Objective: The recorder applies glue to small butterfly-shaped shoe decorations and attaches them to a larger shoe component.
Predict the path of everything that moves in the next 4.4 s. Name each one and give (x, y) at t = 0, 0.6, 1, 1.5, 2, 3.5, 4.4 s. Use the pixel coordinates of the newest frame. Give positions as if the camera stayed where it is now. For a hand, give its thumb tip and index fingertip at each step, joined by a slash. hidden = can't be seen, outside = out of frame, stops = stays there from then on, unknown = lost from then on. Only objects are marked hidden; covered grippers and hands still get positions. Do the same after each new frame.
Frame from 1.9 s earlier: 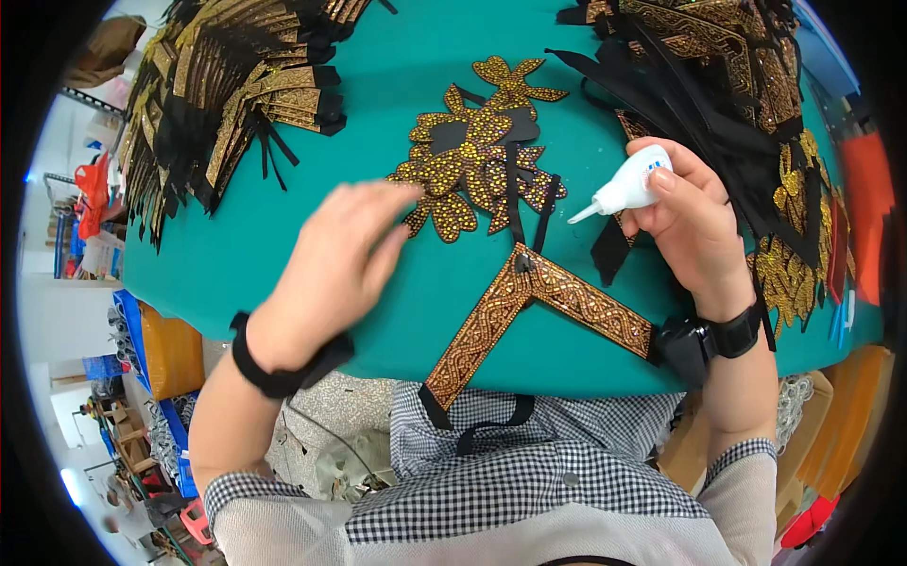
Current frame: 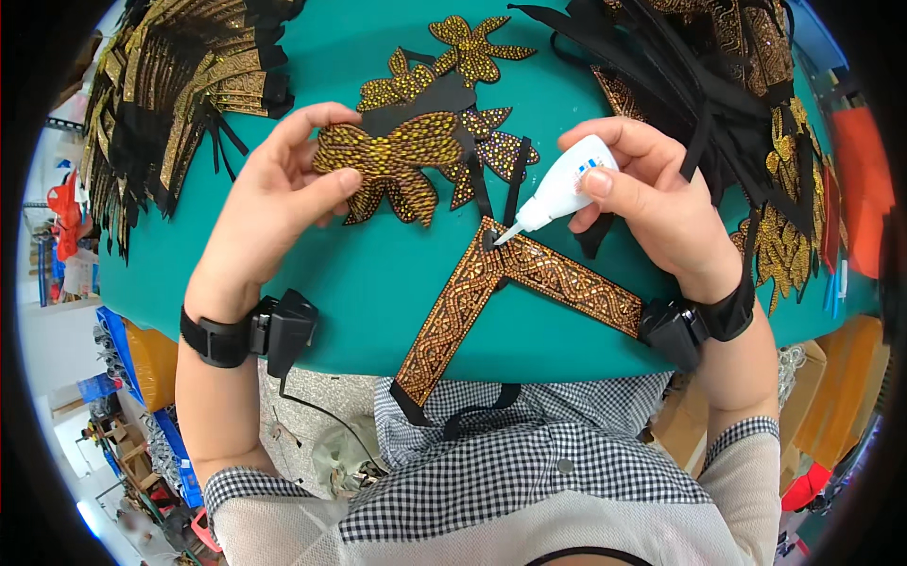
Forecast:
white glue bottle: (564, 185) (553, 189) (555, 191) (553, 190) (553, 181) hidden (572, 156)
gold rhinestone butterfly decoration: (388, 158) (492, 318) (490, 292) (499, 280) hidden (493, 241) (488, 234)
left hand: (361, 181)/(356, 130) (444, 327)/(450, 265) (438, 294)/(447, 255) (437, 283)/(445, 240) unknown
right hand: (595, 171)/(566, 141) (573, 186)/(550, 152) stops

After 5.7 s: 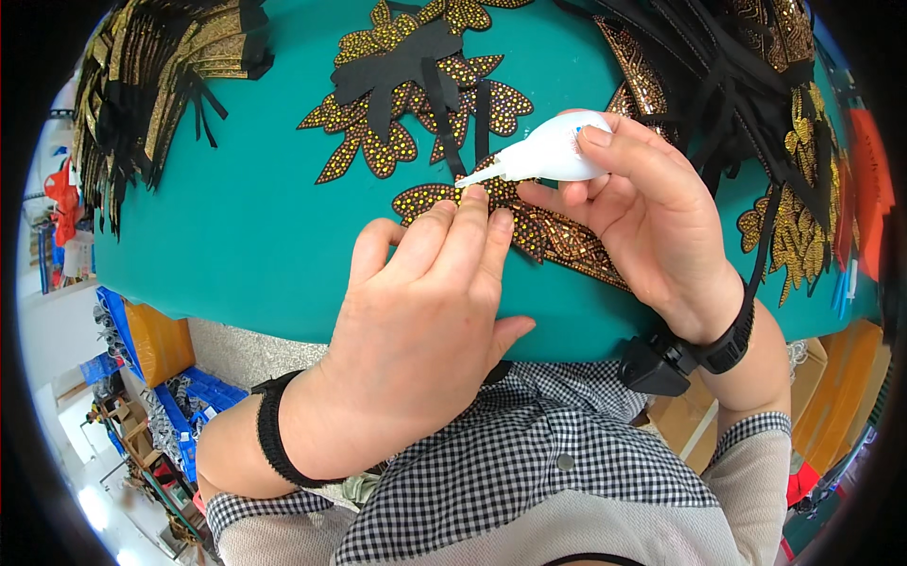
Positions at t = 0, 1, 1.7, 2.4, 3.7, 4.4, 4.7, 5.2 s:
white glue bottle: (553, 150) (562, 133) (563, 141) (569, 140) (590, 124) (652, 174) (674, 219) (721, 200)
V-shaped bronze rhinestone strap: (489, 219) (489, 219) (489, 219) (489, 219) (188, 61) (178, 50) stops
gold rhinestone butterfly decoration: (475, 205) (472, 195) (489, 213) (475, 220) (182, 55) (172, 46) stops
left hand: (507, 327)/(493, 220) (516, 303)/(503, 211) (483, 356)/(497, 241) (512, 344)/(510, 238) (162, 114)/(155, 111) (578, 25)/outside (664, 16)/(702, 15) unknown
right hand: (597, 133)/(561, 127) (606, 119)/(575, 119) (604, 123)/(567, 125) (609, 123)/(580, 125) (630, 104)/(593, 93) (707, 140)/(629, 96) (721, 179)/(641, 140) (759, 168)/(691, 106)

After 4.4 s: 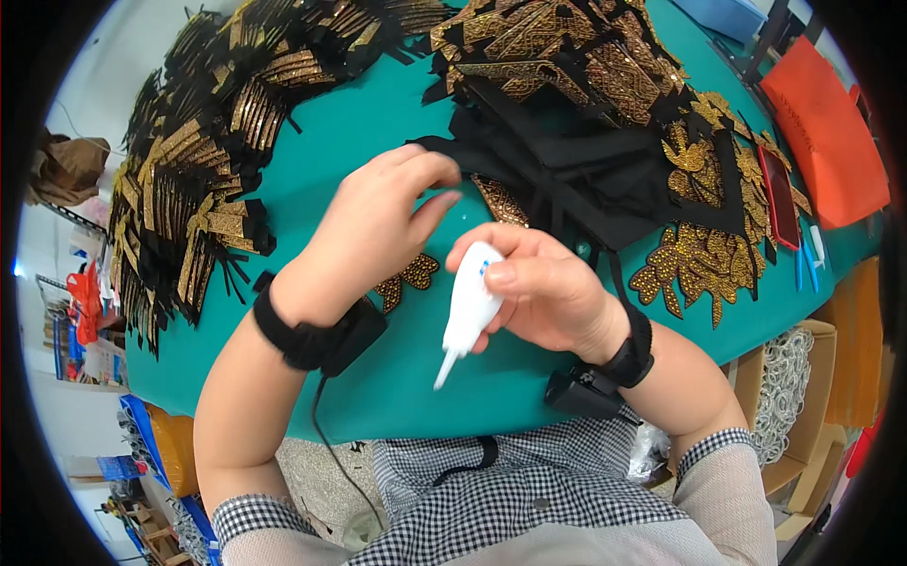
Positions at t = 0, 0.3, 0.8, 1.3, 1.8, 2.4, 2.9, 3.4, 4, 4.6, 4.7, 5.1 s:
white glue bottle: (471, 301) (477, 324) (521, 298) (484, 267) (475, 274) (449, 284) (438, 282) (436, 283) (434, 285) (433, 275) (436, 270) (442, 264)
V-shaped bronze rhinestone strap: hidden hidden (335, 67) (405, 329) stops
gold rhinestone butterfly decoration: (354, 253) (354, 253) (354, 253) (354, 253) (373, 235) (309, 259) (396, 369) (411, 348) (413, 348) (410, 338) (410, 334) (406, 320)
left hand: (446, 200)/(449, 177) (516, 150)/(545, 129) (320, 69)/(327, 46) (374, 335)/(368, 321) (393, 235)/(354, 218) (288, 269)/(288, 223) (373, 370)/(380, 344) (375, 358)/(379, 335) (377, 359)/(378, 333) (378, 348)/(380, 323) (378, 344)/(380, 319) (372, 330)/(373, 306)
right hand: (501, 266)/(453, 260) (501, 291)/(452, 288) (546, 263)/(485, 250) (503, 240)/(463, 228) (492, 245)/(458, 236) (464, 268)/(444, 254) (447, 278)/(438, 256) unknown

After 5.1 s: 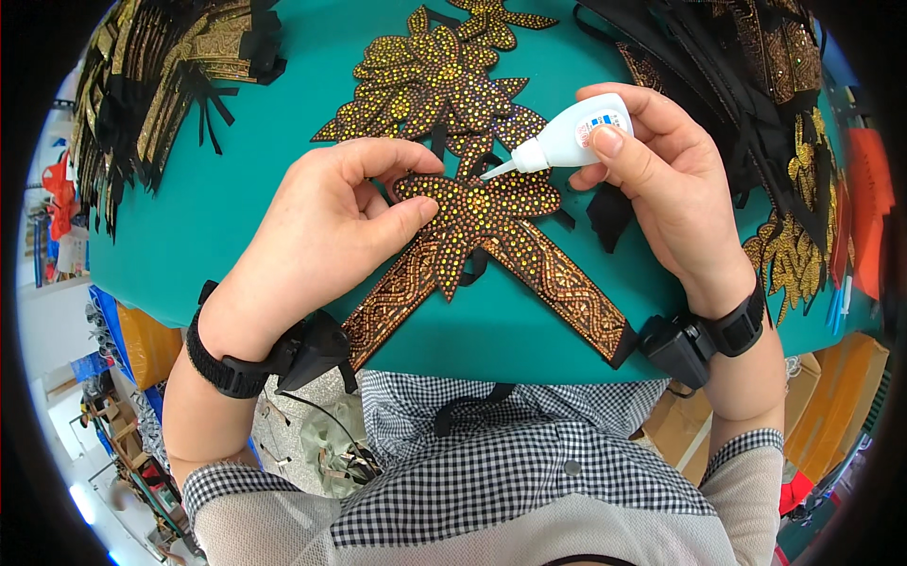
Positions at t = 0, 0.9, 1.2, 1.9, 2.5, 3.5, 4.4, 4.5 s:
white glue bottle: (572, 136) (581, 135) (584, 133) (582, 128) (589, 127) stops
left hand: (423, 208)/(428, 170) (476, 336)/(497, 230) (485, 329)/(495, 219) (479, 289)/(496, 221) (452, 275)/(495, 210) (425, 277)/(485, 231) (447, 333)/(494, 226) (448, 333)/(494, 225)
right hand: (602, 137)/(576, 96) (616, 131)/(584, 96) (620, 126)/(587, 93) (621, 122)/(588, 96) (630, 122)/(591, 92) stops

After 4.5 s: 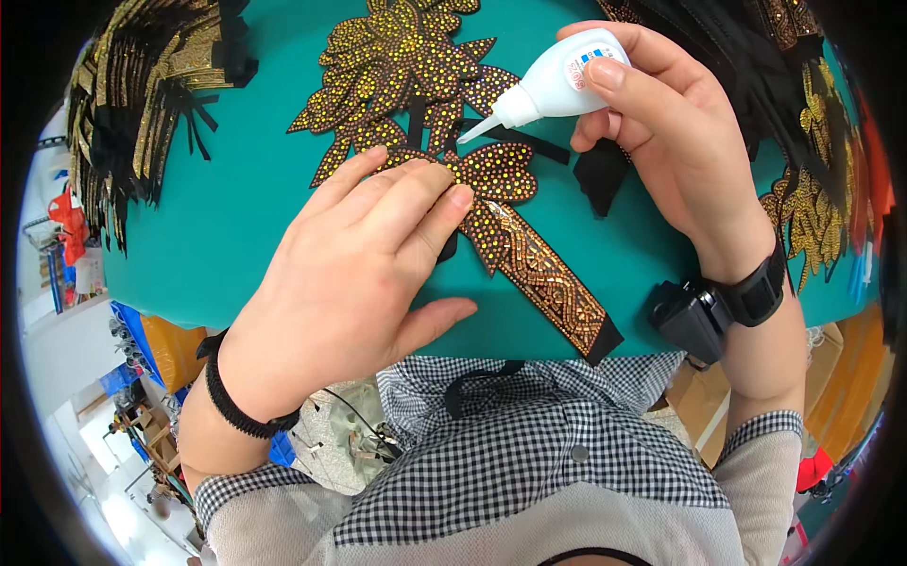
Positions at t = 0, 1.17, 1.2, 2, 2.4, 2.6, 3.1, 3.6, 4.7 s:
white glue bottle: (558, 81) (550, 78) (551, 76) (555, 75) (562, 65) (584, 79) (583, 96) (678, 26) (774, 208)
V-shaped bronze rhinestone strap: (453, 191) (453, 191) (453, 191) (453, 191) (446, 186) (374, 158) (173, 77) (158, 70) (158, 70)
gold rhinestone butterfly decoration: (452, 173) (442, 182) (444, 179) (446, 183) (444, 175) (368, 142) (166, 72) (152, 67) (152, 67)
left hand: (436, 309)/(469, 195) (448, 314)/(456, 196) (446, 314)/(455, 197) (407, 269)/(411, 205) (365, 279)/(339, 240) (299, 268)/(266, 245) (153, 130)/(143, 134) (325, 60)/(318, 30) (722, 34)/(745, 21)
right hand: (601, 62)/(556, 41) (593, 61)/(556, 43) (589, 62)/(553, 45) (595, 60)/(561, 48) (606, 48)/(560, 28) (619, 62)/(584, 44) (618, 78)/(586, 55) (736, 31)/outside (821, 178)/(737, 35)

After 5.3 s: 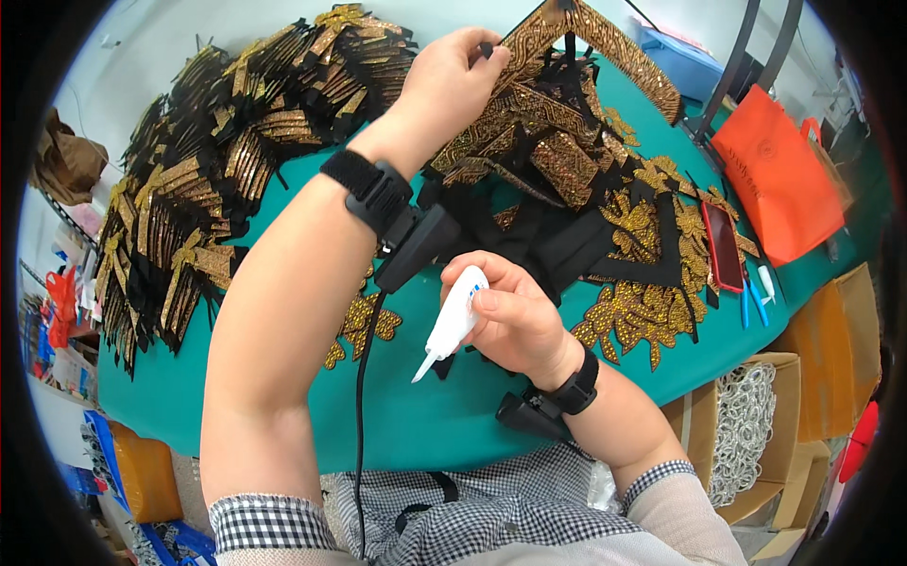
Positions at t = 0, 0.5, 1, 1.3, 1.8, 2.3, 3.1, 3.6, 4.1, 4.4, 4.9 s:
white glue bottle: (455, 318) (456, 300) (460, 284) (420, 330) (412, 344) (410, 343) (393, 348) (390, 350) (390, 344) (390, 341) (393, 334)
V-shaped bronze rhinestone strap: (567, 17) (519, 61) (322, 304) (366, 385) stops
gold rhinestone butterfly decoration: (342, 292) (342, 292) (342, 292) (342, 292) (349, 286) (284, 310) (371, 412) (370, 407) (370, 400) (370, 393) (367, 385)
V-shaped bronze rhinestone strap: (522, 102) (490, 178) stops
left hand: (508, 49)/(497, 44) (471, 69)/(451, 43) (265, 361)/(269, 343) (322, 416)/(320, 399) (334, 277)/(338, 247) (259, 311)/(266, 271) (331, 418)/(335, 400) (330, 407)/(337, 392) (335, 395)/(336, 381) (336, 387)/(338, 374) (332, 380)/(334, 369)
right hand: (484, 299)/(446, 275) (485, 283)/(448, 257) (483, 268)/(452, 249) (437, 312)/(412, 295) (426, 328)/(406, 312) (420, 327)/(402, 311) (401, 345)/(391, 319) (399, 348)/(388, 320) (399, 344)/(388, 317) (398, 340)/(388, 314) (399, 331)/(393, 305)

